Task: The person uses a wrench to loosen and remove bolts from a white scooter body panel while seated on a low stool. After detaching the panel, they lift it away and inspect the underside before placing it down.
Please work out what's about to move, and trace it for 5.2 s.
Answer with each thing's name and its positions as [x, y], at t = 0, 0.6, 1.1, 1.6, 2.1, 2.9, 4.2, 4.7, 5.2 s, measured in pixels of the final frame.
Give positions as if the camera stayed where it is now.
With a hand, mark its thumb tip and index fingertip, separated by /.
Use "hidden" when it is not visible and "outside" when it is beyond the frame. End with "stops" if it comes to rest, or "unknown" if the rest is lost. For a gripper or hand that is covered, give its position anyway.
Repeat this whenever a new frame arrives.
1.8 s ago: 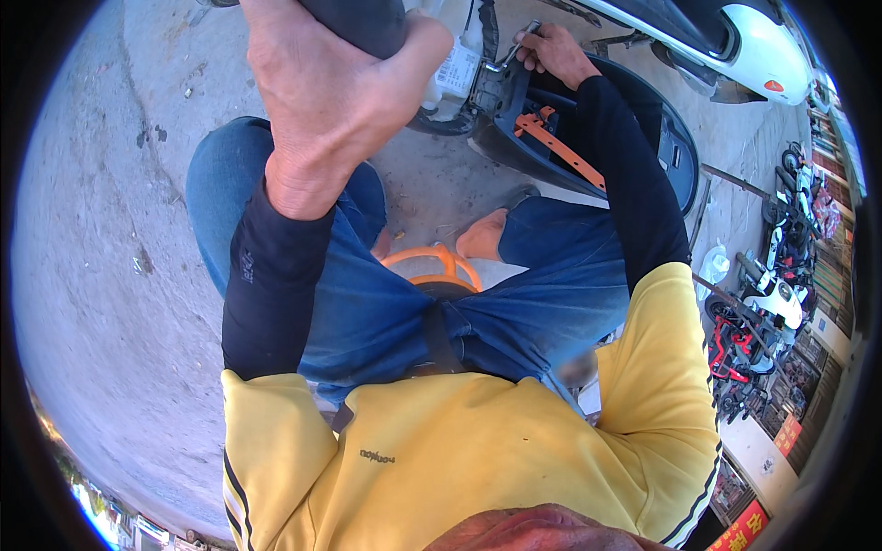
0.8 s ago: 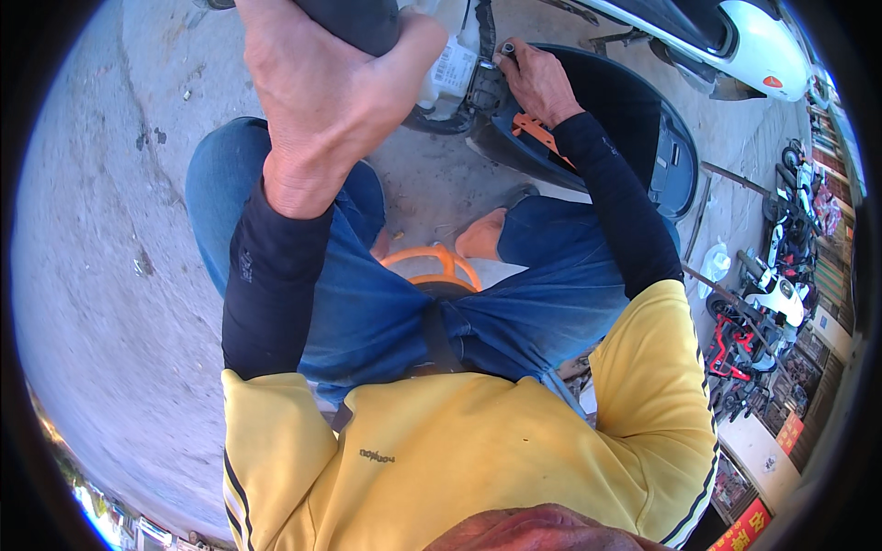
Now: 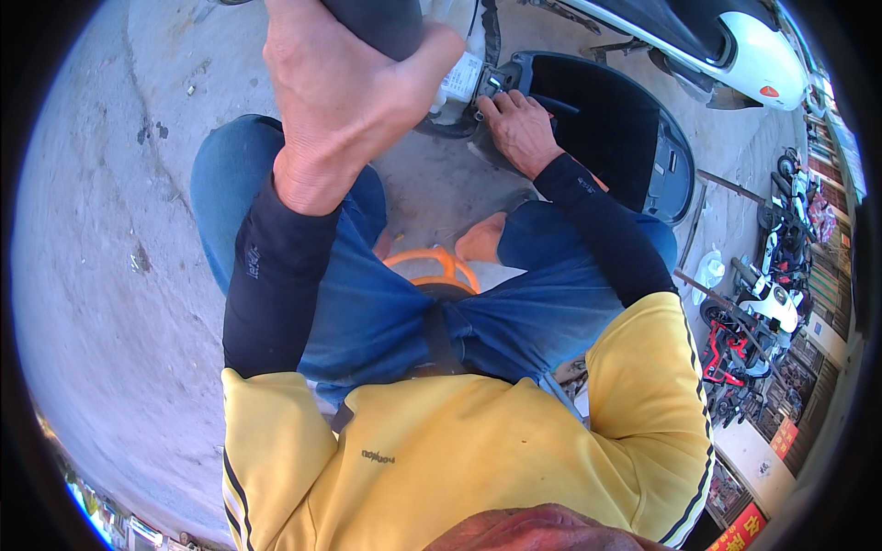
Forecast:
L-shaped metal socket wrench: [495, 85] [522, 68] [516, 55] [495, 83] [515, 73] [516, 54] [512, 64] [498, 87] [520, 64]
left hand: [436, 18]/outside [435, 19]/outside [417, 15]/outside [417, 15]/outside [420, 16]/outside [429, 8]/outside [424, 12]/outside [418, 15]/outside [428, 14]/outside
right hand: [492, 113]/[489, 103] [523, 57]/[525, 71] [520, 40]/[517, 51] [488, 123]/[483, 114] [507, 79]/[512, 78] [520, 41]/[513, 49] [514, 68]/[515, 66] [495, 123]/[490, 112] [519, 58]/[521, 66]

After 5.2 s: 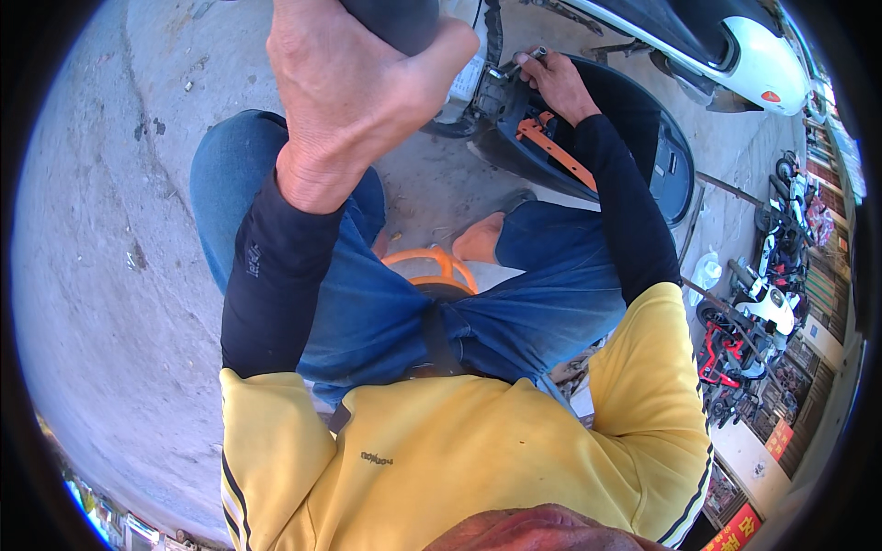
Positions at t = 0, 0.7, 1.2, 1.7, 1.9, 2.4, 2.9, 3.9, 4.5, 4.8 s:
black scooter seat with white underside: [416, 28] [417, 28] [418, 30] [412, 22] [407, 26] [423, 7] hidden hidden outside outside
L-shaped metal socket wrench: [521, 63] [515, 52] [496, 80] [497, 84] [499, 83] [500, 68] hidden hidden [508, 67] [521, 74]
left hand: [432, 13]/outside [427, 11]/outside [420, 13]/outside [429, 11]/outside [425, 8]/outside [445, 23]/outside [434, 17]/outside [432, 25]/outside outside outside
right hand: [520, 58]/[521, 65] [514, 31]/[511, 44] [494, 119]/[489, 106] [484, 138]/[483, 115] [491, 130]/[486, 112] [508, 75]/[505, 69] [487, 65]/[483, 60] [481, 69]/[481, 54] [508, 72]/[508, 67] [494, 73]/[496, 71]

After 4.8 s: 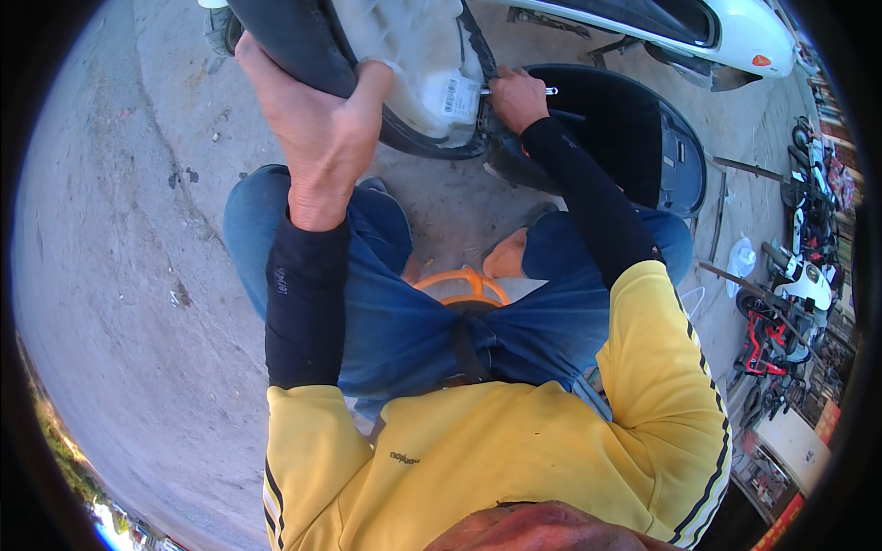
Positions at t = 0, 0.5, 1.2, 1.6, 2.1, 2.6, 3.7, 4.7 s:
black scooter seat with white underside: [375, 48] [375, 49] [378, 62] [381, 61] [440, 41] [461, 17] [415, 15] [468, 54]
L-shaped metal socket wrench: [521, 91] [516, 90] [517, 89] [540, 86] [521, 144] [481, 148] [423, 214] [769, 453]
left hand: [374, 53]/[298, 16] [377, 51]/[302, 20] [360, 43]/[280, 20] [357, 41]/[270, 18] [440, 24]/outside [458, 26]/outside [471, 63]/outside [395, 25]/outside
right hand: [495, 95]/[497, 92] [491, 95]/[490, 93] [494, 91]/[494, 89] [539, 96]/[544, 90] [509, 155]/[527, 139] [464, 149]/[463, 164] [403, 177]/[401, 189] [768, 446]/[774, 447]

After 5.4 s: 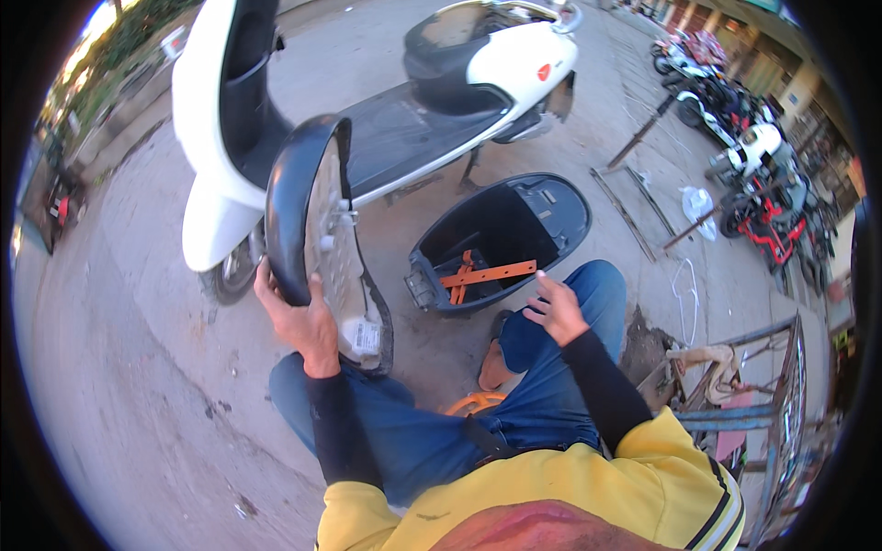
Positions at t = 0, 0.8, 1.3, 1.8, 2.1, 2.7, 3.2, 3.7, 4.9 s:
black scooter seat with white underside: [324, 234] [301, 249] [279, 284] [283, 288] [308, 294] [313, 291] [336, 302] [324, 318] hidden
black under-seat storage bin: [499, 241] [472, 215] [481, 220] [481, 220] [481, 220] [481, 220] [481, 220] [481, 220] hidden
left hand: [311, 277]/[264, 261] [304, 288]/[256, 272] [273, 327]/[192, 337] [196, 370]/[166, 349] [212, 356]/[213, 330] [213, 380]/[216, 352] [205, 395]/[214, 368] [192, 382]/[217, 358] outside/[687, 18]
right hand: [542, 275]/[548, 280] [488, 248]/[484, 245] [476, 268]/[475, 262] [477, 250]/[448, 266] [503, 240]/[478, 256] [510, 232]/[481, 253] [530, 248]/[495, 264] [566, 301]/[532, 304] unknown

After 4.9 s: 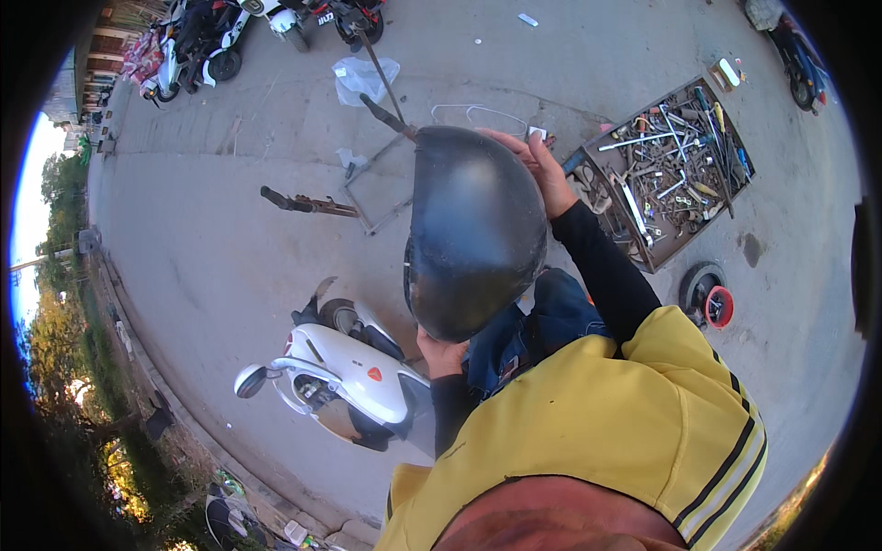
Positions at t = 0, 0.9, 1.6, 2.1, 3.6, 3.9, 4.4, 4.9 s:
black scooter seat with white underside: [471, 231] [503, 111] outside outside hidden hidden hidden hidden
left hand: [421, 317]/[436, 299] [417, 128]/[439, 125] outside outside unknown
right hand: [537, 128]/[477, 135] [574, 9]/[558, 35] outside outside unknown

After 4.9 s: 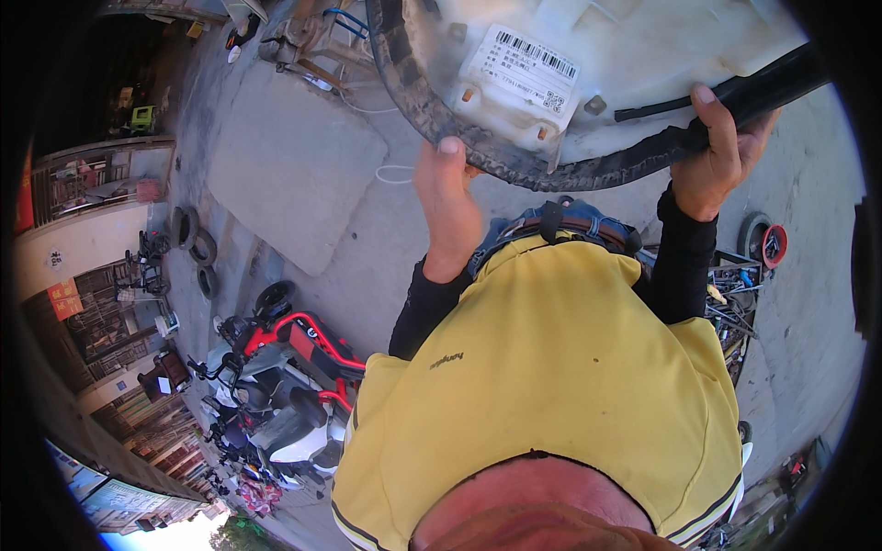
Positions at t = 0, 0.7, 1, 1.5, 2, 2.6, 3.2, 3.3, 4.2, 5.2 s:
black scooter seat with white underside: [579, 66] [599, 51] [606, 43] [610, 30] [613, 19] [606, 67] outside outside outside outside
long white air hose: [389, 174] [389, 174] [389, 174] [389, 174] [389, 174] [389, 174] [389, 174] [389, 174] [389, 174] [317, 76]
left hand: [452, 133]/[466, 123] [474, 124]/[485, 122] [482, 107]/[496, 117] [496, 117]/[504, 108] [538, 101]/[489, 43] [607, 96]/[565, 13] outside outside outside [294, 33]/[290, 37]
right hand: [707, 90]/[721, 69] [723, 84]/[743, 58] [720, 74]/[739, 51] [712, 59]/[734, 35] [685, 60]/[676, 42] [629, 127]/[617, 118] [596, 56]/[585, 51] [599, 45]/[587, 42] outside outside

